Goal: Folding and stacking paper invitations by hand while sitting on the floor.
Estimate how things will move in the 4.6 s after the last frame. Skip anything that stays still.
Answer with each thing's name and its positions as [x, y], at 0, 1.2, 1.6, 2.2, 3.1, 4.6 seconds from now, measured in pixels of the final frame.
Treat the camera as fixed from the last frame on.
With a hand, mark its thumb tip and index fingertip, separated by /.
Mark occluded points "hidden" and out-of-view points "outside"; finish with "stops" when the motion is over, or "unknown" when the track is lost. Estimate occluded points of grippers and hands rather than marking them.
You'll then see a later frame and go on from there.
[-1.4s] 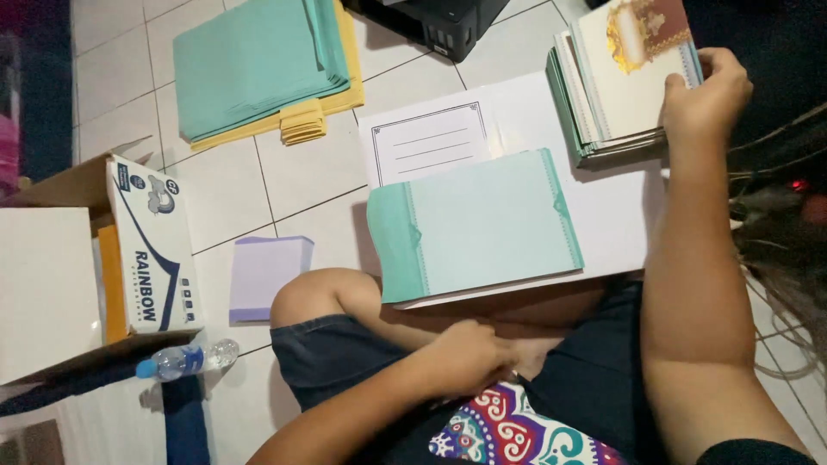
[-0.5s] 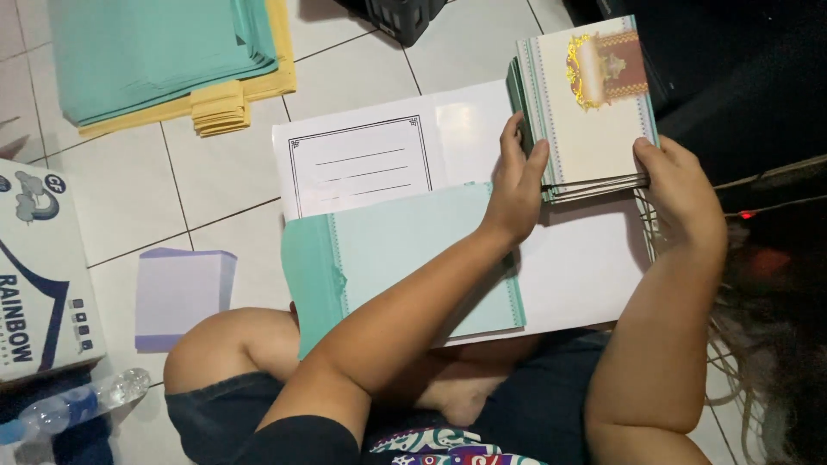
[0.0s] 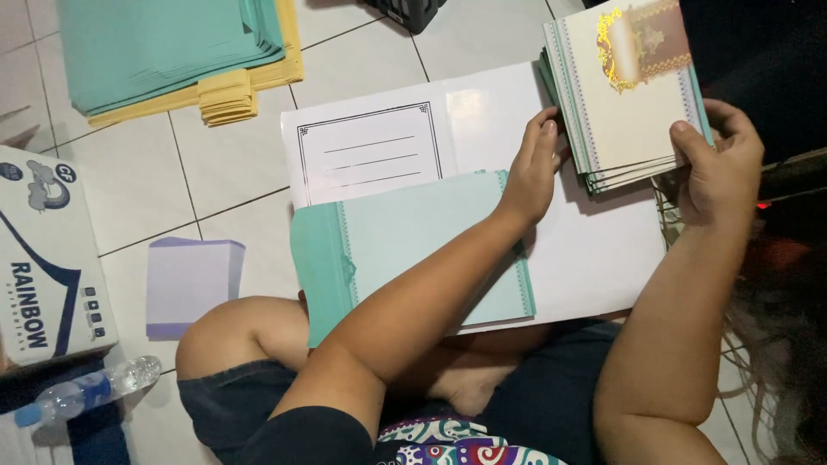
stack of folded cream and gold invitations: [625, 90] [467, 215] [457, 234] [463, 238] [457, 242] [457, 228]
left hand: [546, 127]/[561, 111] [395, 258]/[374, 196] [417, 273]/[366, 189] [426, 282]/[369, 198] [413, 276]/[380, 207] [393, 255]/[382, 202]
right hand: [680, 130]/[703, 104] [510, 248]/[543, 157] [505, 293]/[507, 196] [515, 278]/[534, 205] [395, 315]/[366, 264] [464, 257]/[451, 224]

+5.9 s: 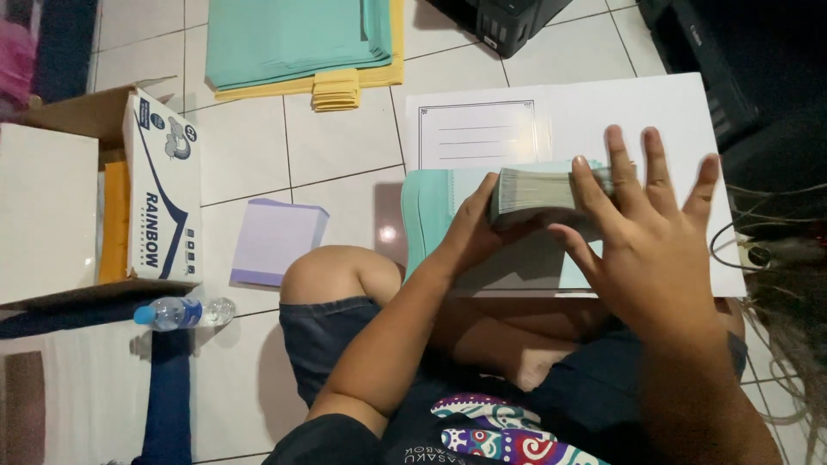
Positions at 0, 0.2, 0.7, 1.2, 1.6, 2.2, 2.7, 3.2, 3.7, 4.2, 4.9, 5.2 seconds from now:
stack of folded cream and gold invitations: [558, 196] [554, 195] [565, 188] [561, 190] [565, 189] [560, 188] [656, 104] [659, 106] [664, 106] [686, 105] stops
stack of unfolded teal invitation sheets: [517, 252] [517, 252] [517, 252] [517, 252] [517, 252] [517, 252] [517, 252] [517, 252] [517, 252] [517, 252] [509, 213] [509, 212]
left hand: [535, 229]/[519, 185] [534, 233]/[517, 183] [531, 223]/[523, 173] [511, 223]/[509, 177] [504, 215]/[509, 169] [506, 221]/[500, 196] [619, 129]/[592, 115] [622, 123]/[608, 133] [539, 216]/[536, 191] [538, 220]/[532, 187] [437, 187]/[416, 184] [435, 187]/[417, 182]
right hand: [553, 227]/[580, 161] [537, 230]/[561, 156] [603, 223]/[607, 176] [576, 220]/[591, 190] [579, 218]/[594, 188] [579, 219]/[592, 186] [694, 150]/[706, 121] [692, 136]/[706, 139] [704, 133]/[719, 135] [660, 185]/[674, 187] [600, 210]/[632, 188] [587, 211]/[618, 196]

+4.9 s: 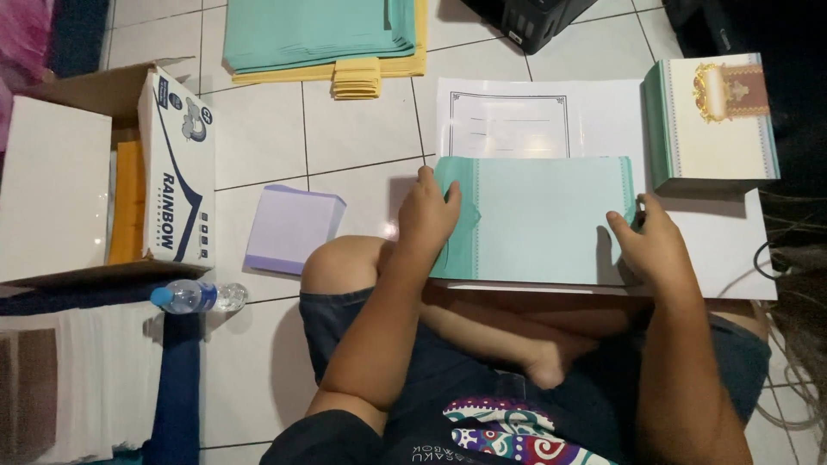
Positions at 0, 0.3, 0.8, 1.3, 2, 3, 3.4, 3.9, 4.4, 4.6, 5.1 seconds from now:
stack of unfolded teal invitation sheets: [536, 220] [534, 220] [528, 217] [579, 191] [563, 192] [540, 215] [613, 207] stops
teal and cream invitation card: hidden hidden hidden hidden hidden [535, 213] [548, 213] [500, 213] [503, 222] stops
left hand: [453, 187]/[432, 183] [451, 188]/[433, 181] [446, 184]/[420, 163] [460, 187]/[452, 166] [472, 182]/[463, 200] [552, 249]/[546, 206] [551, 246]/[546, 208] [520, 212]/[509, 167] [516, 219]/[513, 185] stops
right hand: [614, 220]/[645, 201] [601, 221]/[630, 208] [589, 220]/[618, 201] [647, 222]/[655, 202] [625, 219]/[634, 192] [597, 226]/[634, 204] [607, 245]/[617, 208] [546, 259]/[536, 229] [523, 215]/[530, 178] [536, 261]/[539, 222] [530, 226]/[537, 191]

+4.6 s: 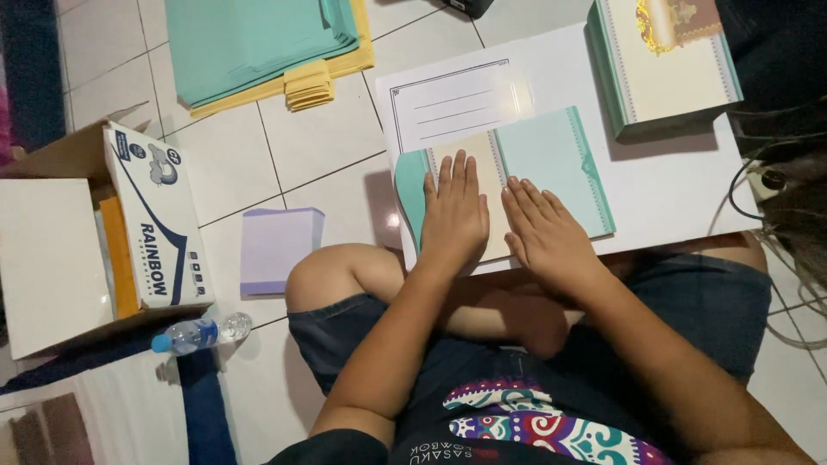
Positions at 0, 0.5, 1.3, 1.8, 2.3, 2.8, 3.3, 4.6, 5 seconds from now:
teal and cream invitation card: [463, 200] [462, 200] [459, 199] [461, 196] [442, 196] [460, 184] [467, 194] stops
left hand: [483, 196]/[472, 161] [480, 192]/[471, 156] [483, 196]/[480, 159] [498, 194]/[523, 180] [468, 216]/[496, 184] [427, 184]/[395, 154] [489, 193]/[469, 158] [477, 197]/[471, 159] [469, 188]/[475, 176]
right hand: [506, 235]/[505, 193] [493, 200]/[497, 161] [531, 180]/[537, 136] [575, 168]/[577, 125] [575, 163]/[575, 123] [520, 203]/[515, 167] [508, 217]/[505, 212] [497, 159]/[470, 124] [521, 226]/[504, 189]

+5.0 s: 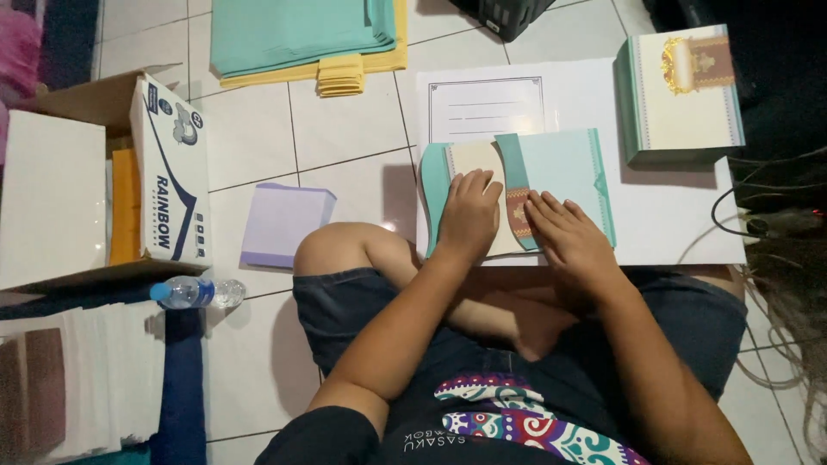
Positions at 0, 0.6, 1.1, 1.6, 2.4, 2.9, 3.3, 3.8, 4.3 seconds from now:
left hand: [493, 197]/[499, 187] [522, 217]/[531, 209] [514, 211]/[526, 188] [505, 204]/[493, 170] [507, 206]/[502, 171] [506, 203]/[499, 168] [507, 203]/[500, 168] [520, 281]/[536, 222] [509, 266]/[537, 239]
right hand: [536, 238]/[524, 202] [573, 220]/[576, 187] [533, 241]/[529, 224] [514, 228]/[517, 192] [520, 224]/[516, 188] [518, 219]/[514, 184] [509, 176]/[507, 144] [559, 203]/[574, 170] [564, 201]/[574, 168]

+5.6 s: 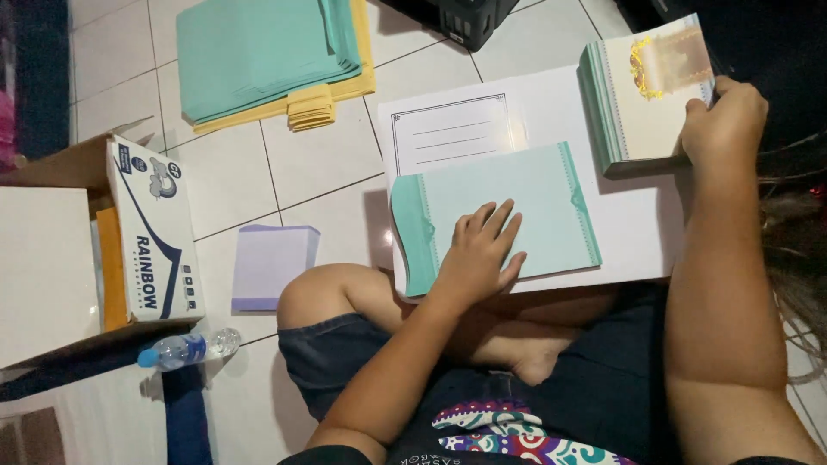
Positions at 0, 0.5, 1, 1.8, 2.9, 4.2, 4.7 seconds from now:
teal and cream invitation card: [496, 216] [496, 216] [500, 217] [489, 219] [461, 228] stops
left hand: [521, 254]/[516, 215] [515, 249]/[503, 205] [520, 250]/[511, 212] [502, 220]/[516, 217] [483, 226]/[478, 192] [480, 222]/[463, 188] [476, 220]/[460, 186]
right hand: [703, 108]/[716, 86] [628, 193]/[630, 178] [590, 226]/[605, 201] [583, 283]/[567, 215] [502, 223]/[487, 188] [488, 229]/[492, 189] [481, 201]/[487, 162]

